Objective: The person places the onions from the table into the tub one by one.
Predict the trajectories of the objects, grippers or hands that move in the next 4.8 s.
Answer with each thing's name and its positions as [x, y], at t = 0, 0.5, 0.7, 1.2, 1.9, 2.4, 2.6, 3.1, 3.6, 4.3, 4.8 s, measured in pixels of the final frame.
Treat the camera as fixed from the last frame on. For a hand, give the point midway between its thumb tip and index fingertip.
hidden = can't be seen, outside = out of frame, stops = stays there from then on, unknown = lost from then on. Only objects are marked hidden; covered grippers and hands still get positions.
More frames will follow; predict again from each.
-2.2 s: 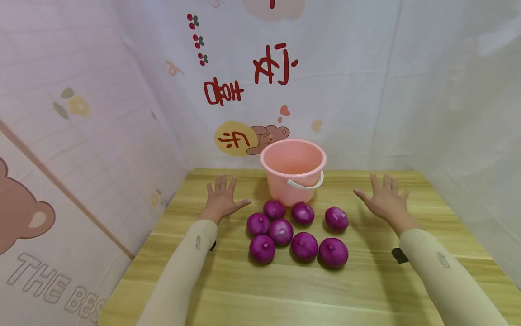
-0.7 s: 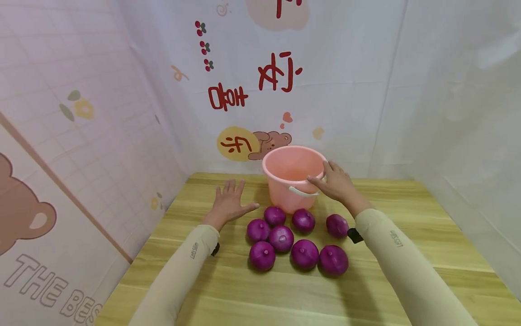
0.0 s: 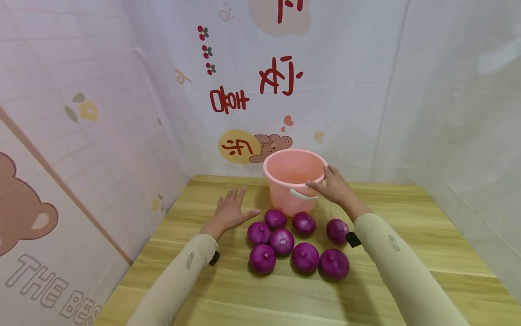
purple onion: [259, 234] [259, 234] [259, 234] [259, 234] [259, 234] [259, 234] [260, 233] [259, 233] [256, 229] [256, 217] [255, 207]
left hand: [251, 200] [250, 203] [250, 204] [254, 212] [256, 224] [257, 229] [259, 230] [259, 231] [254, 227] [255, 214] [255, 204]

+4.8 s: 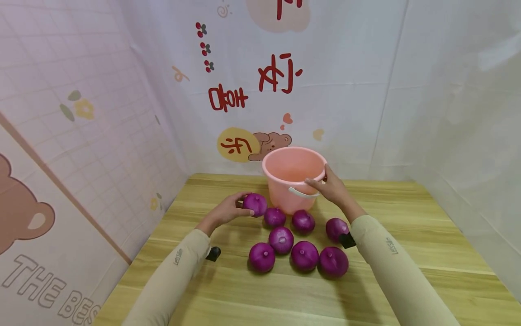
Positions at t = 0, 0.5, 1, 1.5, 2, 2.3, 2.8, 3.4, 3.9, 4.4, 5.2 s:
purple onion: [254, 206] [256, 194] [261, 181] [268, 171] [275, 161] [280, 157] [286, 153] [293, 156] [299, 180] hidden hidden
left hand: [254, 203] [255, 192] [261, 180] [267, 168] [274, 159] [278, 153] [287, 150] stops

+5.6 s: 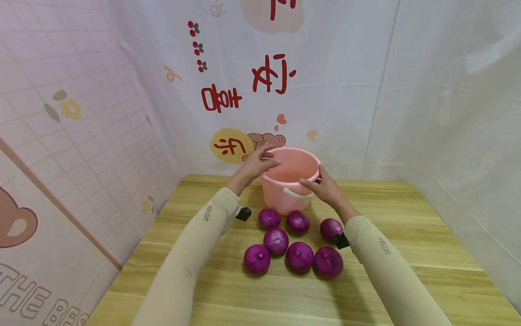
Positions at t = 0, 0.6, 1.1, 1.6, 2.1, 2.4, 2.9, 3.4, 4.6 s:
left hand: [278, 153] [265, 158] [252, 168] [252, 181] [259, 196] [262, 202] [267, 209] [269, 212] [265, 210]

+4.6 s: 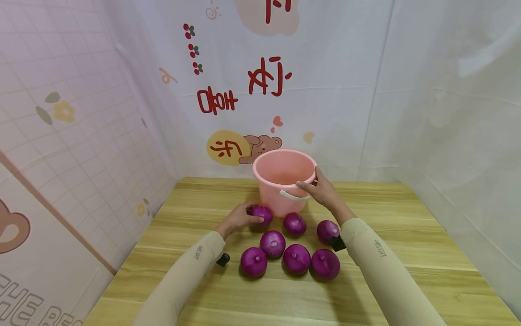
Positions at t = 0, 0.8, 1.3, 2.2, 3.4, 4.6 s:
purple onion: [260, 216] [253, 200] [245, 184] [250, 164] [275, 160] [281, 182]
left hand: [261, 213] [251, 197] [243, 181] [249, 161] [275, 156] [277, 158]

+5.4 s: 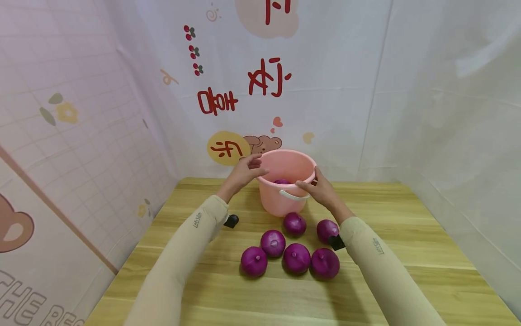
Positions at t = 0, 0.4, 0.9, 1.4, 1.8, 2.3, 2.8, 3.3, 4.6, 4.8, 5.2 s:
purple onion: [253, 261] [253, 261] [253, 261] [253, 261] [253, 261] [253, 261] [253, 262] [253, 262] [254, 232] [255, 224] [258, 209]
left hand: [266, 163] [256, 171] [252, 188] [250, 212] [251, 231] [252, 250] [253, 255] [254, 258] [254, 229] [255, 221] [258, 206]

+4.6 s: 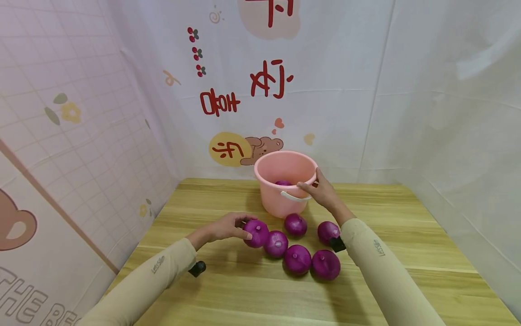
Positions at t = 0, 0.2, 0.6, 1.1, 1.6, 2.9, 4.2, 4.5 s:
purple onion: [256, 233] [257, 224] [260, 210] [264, 196] [268, 183] [275, 162] [285, 183] [285, 183]
left hand: [256, 229] [257, 221] [260, 206] [264, 192] [266, 178] [274, 157] [274, 158] [273, 161]

